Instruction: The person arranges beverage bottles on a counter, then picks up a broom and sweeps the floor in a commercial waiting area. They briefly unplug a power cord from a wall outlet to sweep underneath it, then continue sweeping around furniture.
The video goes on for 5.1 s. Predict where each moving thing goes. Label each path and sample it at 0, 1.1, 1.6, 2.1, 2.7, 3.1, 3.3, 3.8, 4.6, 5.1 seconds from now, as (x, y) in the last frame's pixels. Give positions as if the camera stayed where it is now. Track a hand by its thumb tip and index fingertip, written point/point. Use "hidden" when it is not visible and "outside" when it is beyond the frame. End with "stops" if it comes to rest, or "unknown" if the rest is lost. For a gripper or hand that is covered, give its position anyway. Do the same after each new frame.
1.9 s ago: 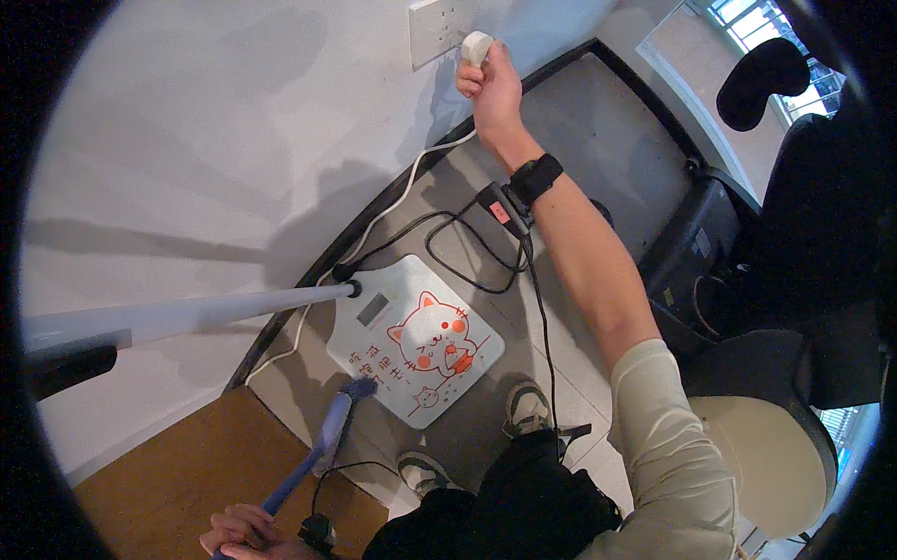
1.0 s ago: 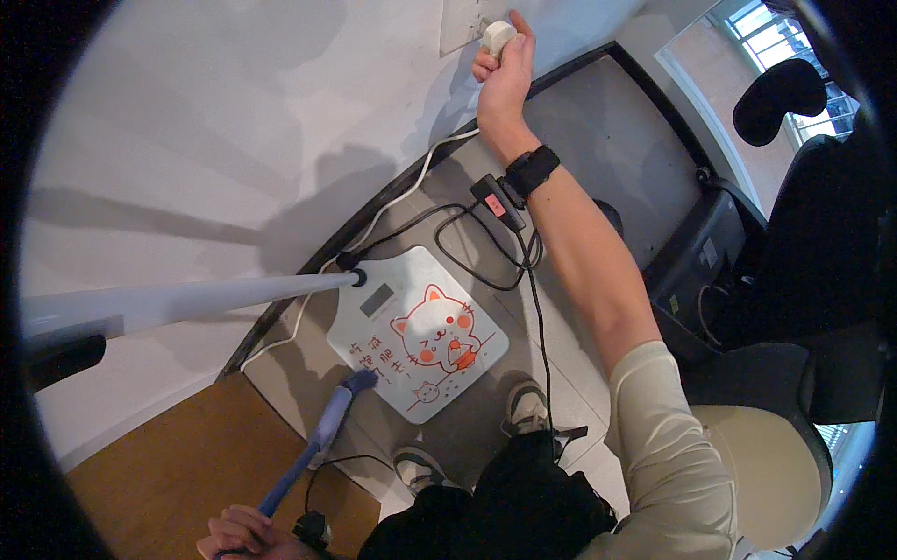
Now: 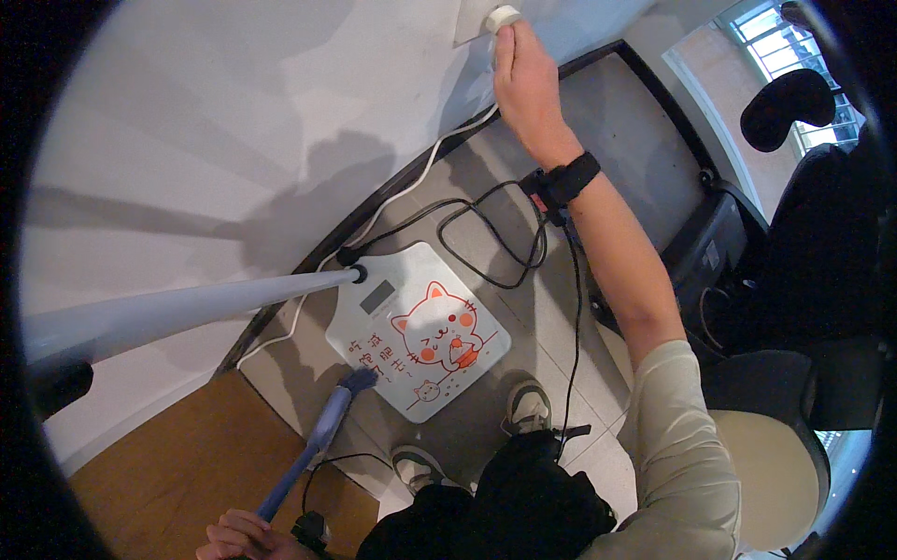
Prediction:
white power plug with cord: (502, 18) outside outside outside outside outside outside outside hidden hidden
blue broom: (303, 461) outside hidden hidden hidden hidden hidden hidden hidden outside
left hand: outside/(240, 551) (361, 551)/(346, 541) unknown

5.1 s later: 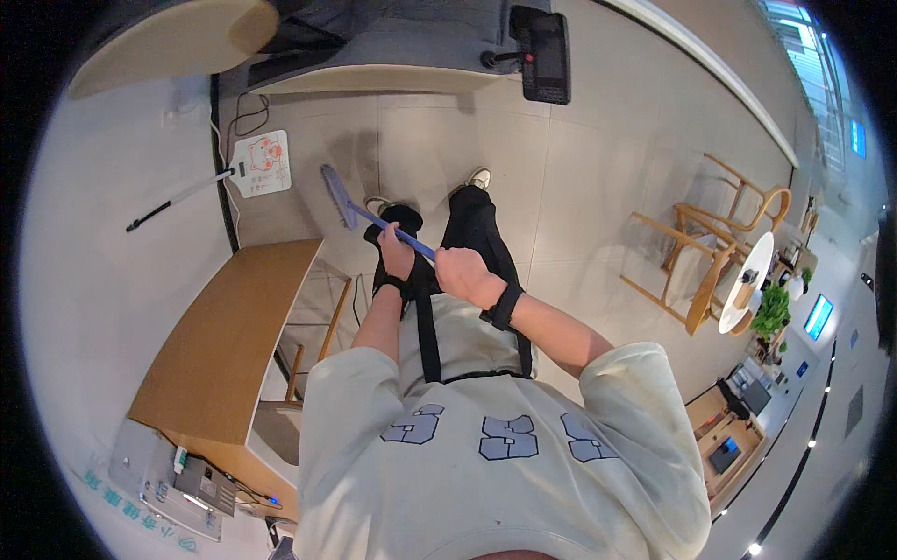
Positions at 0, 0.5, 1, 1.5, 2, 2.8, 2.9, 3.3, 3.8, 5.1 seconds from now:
blue broom: (377, 221) (403, 158) (435, 153) (511, 173) (466, 174) (489, 184) (508, 190) (562, 207) (584, 202) (507, 163)
left hand: (404, 236)/(395, 223) (422, 179)/(428, 184) (463, 191)/(459, 196) (534, 215)/(527, 218) (486, 219)/(484, 222) (508, 227)/(497, 229) (526, 233)/(513, 234) (577, 249)/(568, 254) (519, 281)/(511, 287) (521, 212)/(518, 216)
right hand: (439, 269)/(445, 266) (449, 200)/(453, 201) (475, 201)/(479, 203) (542, 224)/(545, 228) (496, 237)/(500, 239) (525, 233)/(525, 244) (543, 239)/(544, 249) (588, 259)/(588, 269) (595, 257)/(594, 269) (535, 214)/(532, 218)

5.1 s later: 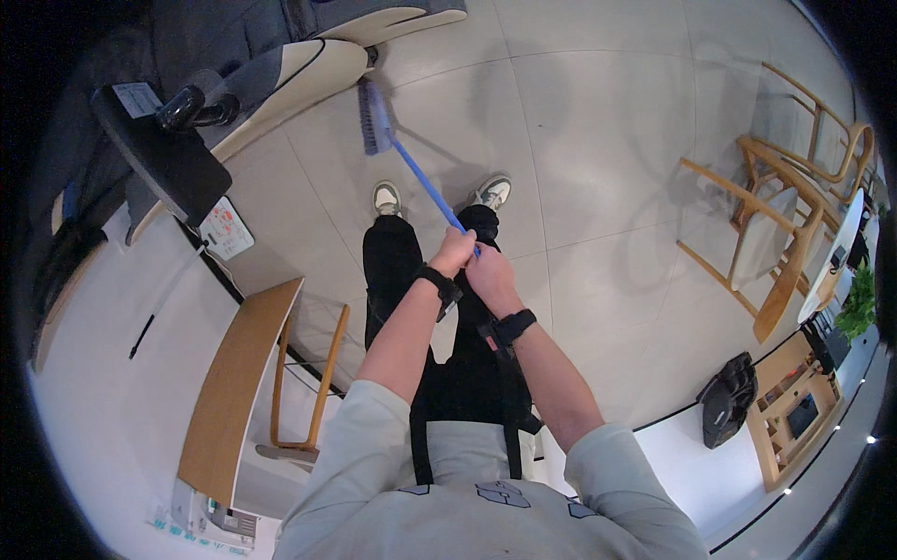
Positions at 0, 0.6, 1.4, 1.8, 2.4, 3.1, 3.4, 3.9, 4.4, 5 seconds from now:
blue broom: (419, 174) (567, 189) (509, 142) (583, 215) (580, 135) (614, 95) outside outside (544, 7) (620, 182)
left hand: (469, 232)/(467, 238) (588, 271)/(580, 267) (526, 231)/(513, 229) (567, 290)/(551, 277) (573, 253)/(558, 266) (581, 187)/(569, 200) (562, 76)/(546, 81) outside (536, 88)/(513, 83) (593, 256)/(575, 244)
right hand: (467, 252)/(471, 251) (590, 289)/(587, 289) (536, 244)/(533, 251) (563, 302)/(552, 314) (576, 279)/(564, 295) (621, 221)/(587, 251) (579, 79)/(554, 112) outside (550, 88)/(535, 110) (596, 263)/(577, 278)

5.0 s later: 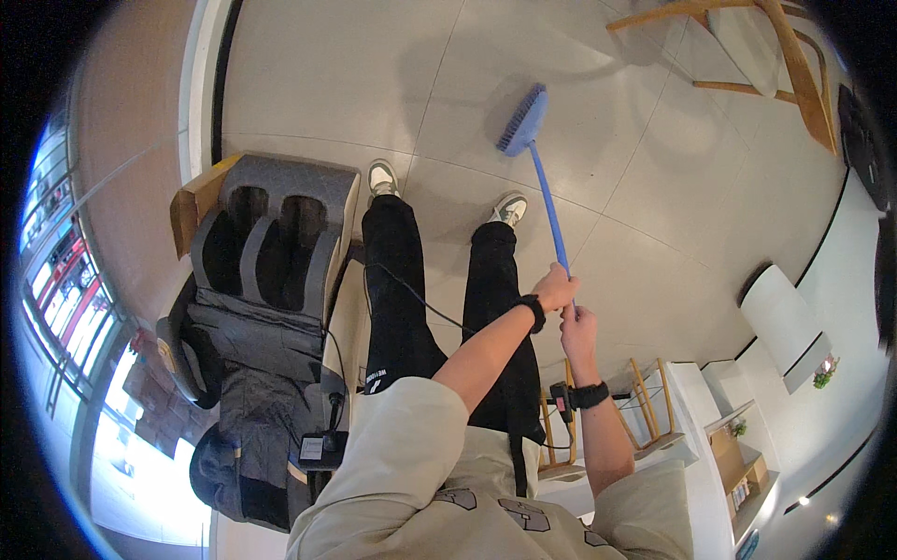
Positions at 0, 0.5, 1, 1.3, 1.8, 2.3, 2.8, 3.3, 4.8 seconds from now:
blue broom: (547, 197) (422, 147) (347, 151) (337, 161) (260, 146) (228, 97) (215, 87) (224, 55) outside
left hand: (572, 281)/(556, 278) (472, 216)/(468, 227) (408, 210)/(403, 226) (408, 212)/(407, 223) (330, 141)/(338, 161) (280, 65)/(299, 75) (262, 45)/(276, 53) (281, 11)/(293, 17) outside
right hand: (565, 300)/(562, 317) (472, 251)/(479, 265) (405, 235)/(415, 248) (404, 243)/(421, 252) (318, 164)/(345, 165) (262, 66)/(287, 55) (253, 40)/(276, 29) (258, 5)/outside outside/(386, 16)

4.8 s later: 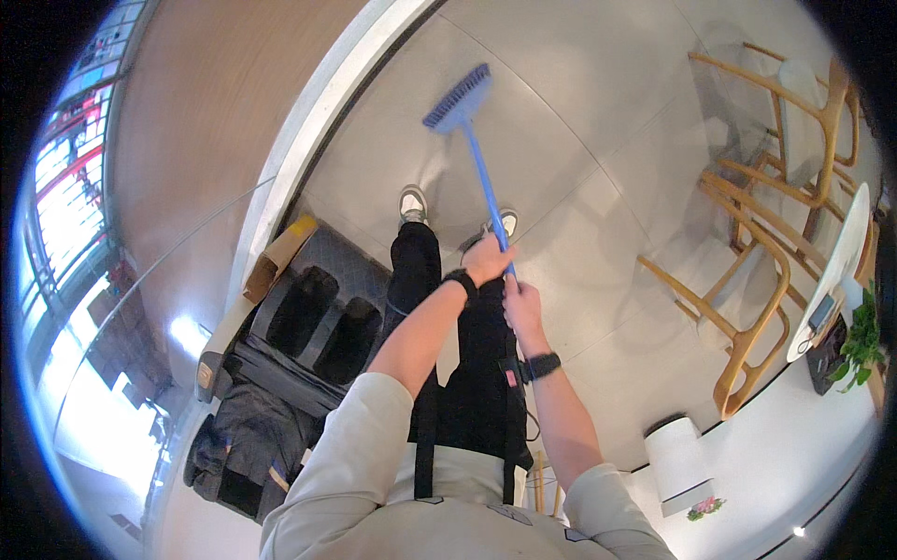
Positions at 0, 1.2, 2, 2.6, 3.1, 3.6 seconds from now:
blue broom: (484, 175) (437, 149) (546, 313) (513, 257) (535, 304) (568, 370)
left hand: (515, 248)/(503, 251) (443, 217)/(426, 231) (519, 363)/(505, 367) (497, 303)/(479, 313) (510, 352)/(496, 358) (535, 403)/(520, 403)
right hand: (509, 276)/(508, 293) (436, 245)/(435, 261) (515, 388)/(504, 398) (492, 337)/(485, 345) (505, 379)/(495, 386) (526, 424)/(511, 430)

